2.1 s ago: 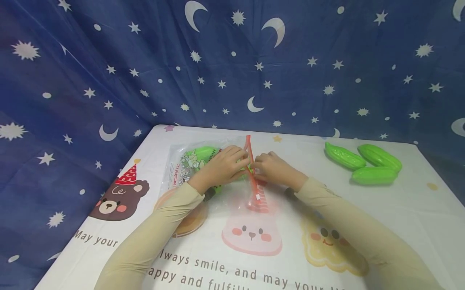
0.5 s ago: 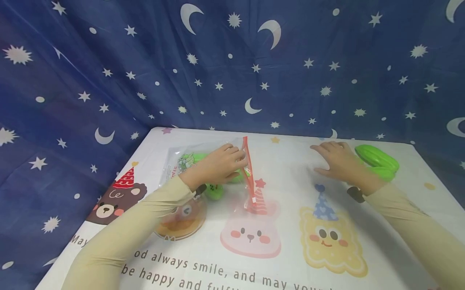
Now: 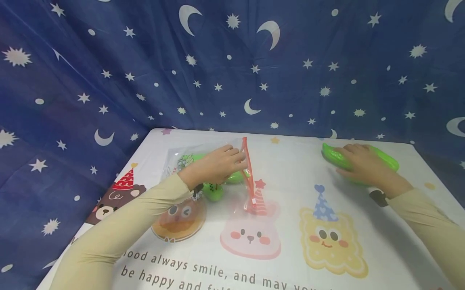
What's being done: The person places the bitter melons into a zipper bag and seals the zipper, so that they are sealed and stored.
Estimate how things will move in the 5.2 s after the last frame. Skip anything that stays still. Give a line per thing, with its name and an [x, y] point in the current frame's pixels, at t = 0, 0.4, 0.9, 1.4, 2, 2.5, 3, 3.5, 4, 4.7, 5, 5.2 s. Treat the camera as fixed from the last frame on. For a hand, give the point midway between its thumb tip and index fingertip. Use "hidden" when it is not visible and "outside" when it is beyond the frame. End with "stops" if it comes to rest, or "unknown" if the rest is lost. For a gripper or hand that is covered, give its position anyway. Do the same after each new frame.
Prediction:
green bitter melon: [370, 176] [370, 176] [370, 176] [369, 176] [369, 176] [368, 172] [360, 164] [343, 159] [317, 160] [277, 169] [271, 173] [268, 176]
right hand: [334, 159] [351, 163] [363, 169] [376, 174] [378, 176] [381, 173] [373, 162] [355, 157] [325, 157] [287, 166] [280, 170] [277, 173]

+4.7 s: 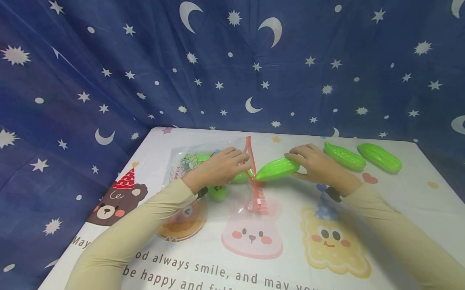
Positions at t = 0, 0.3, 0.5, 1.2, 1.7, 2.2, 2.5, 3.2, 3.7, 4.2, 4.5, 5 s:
green bitter melon: [279, 168] [273, 173] [270, 175] [260, 176] [253, 179] [247, 182] [240, 183] [237, 186] stops
right hand: [289, 165] [282, 169] [278, 172] [268, 173] [262, 176] [262, 175] [258, 178] [263, 173] [291, 163] [330, 157] [344, 157] [351, 159]

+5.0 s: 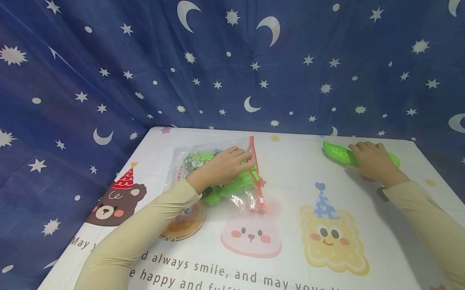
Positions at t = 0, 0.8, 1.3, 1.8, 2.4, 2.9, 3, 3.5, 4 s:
green bitter melon: [343, 155] [342, 155] [339, 152] [325, 153] [295, 167] [279, 178] [278, 179] [270, 179] [258, 178]
right hand: [350, 158] [348, 159] [351, 154] [336, 153] [307, 164] [289, 173] [286, 174] [278, 177] [267, 176]

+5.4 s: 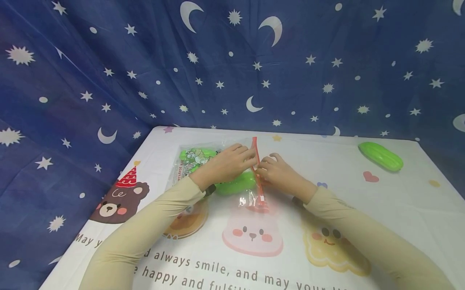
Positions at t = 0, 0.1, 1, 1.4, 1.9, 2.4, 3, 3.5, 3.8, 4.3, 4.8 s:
green bitter melon: [381, 156] [381, 156] [381, 156] [381, 156] [381, 156] [378, 154] [378, 155] [377, 155] [370, 148] [335, 145] [300, 159]
right hand: [257, 177] [258, 178] [302, 154] [348, 143] [375, 146] [383, 151] [387, 159] [387, 157] [380, 151] [347, 148] [311, 158]

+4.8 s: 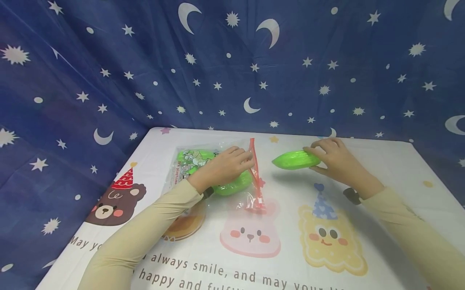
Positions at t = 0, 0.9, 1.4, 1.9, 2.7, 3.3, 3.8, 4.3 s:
green bitter melon: [297, 160] [267, 180] [255, 180] [249, 178] [233, 184] [231, 186] [231, 186] hidden
left hand: [247, 163] [247, 162] [250, 161] [247, 160] [246, 158] [247, 160] [248, 163] [246, 193]
right hand: [308, 159] [275, 178] [264, 179] [258, 178] [254, 181] [254, 186] [250, 197] [250, 192]

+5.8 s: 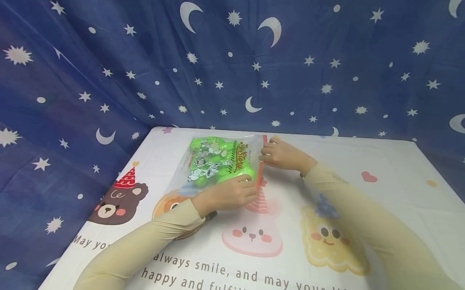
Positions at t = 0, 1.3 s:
left hand: [253, 194] [262, 206]
right hand: [261, 160] [270, 139]

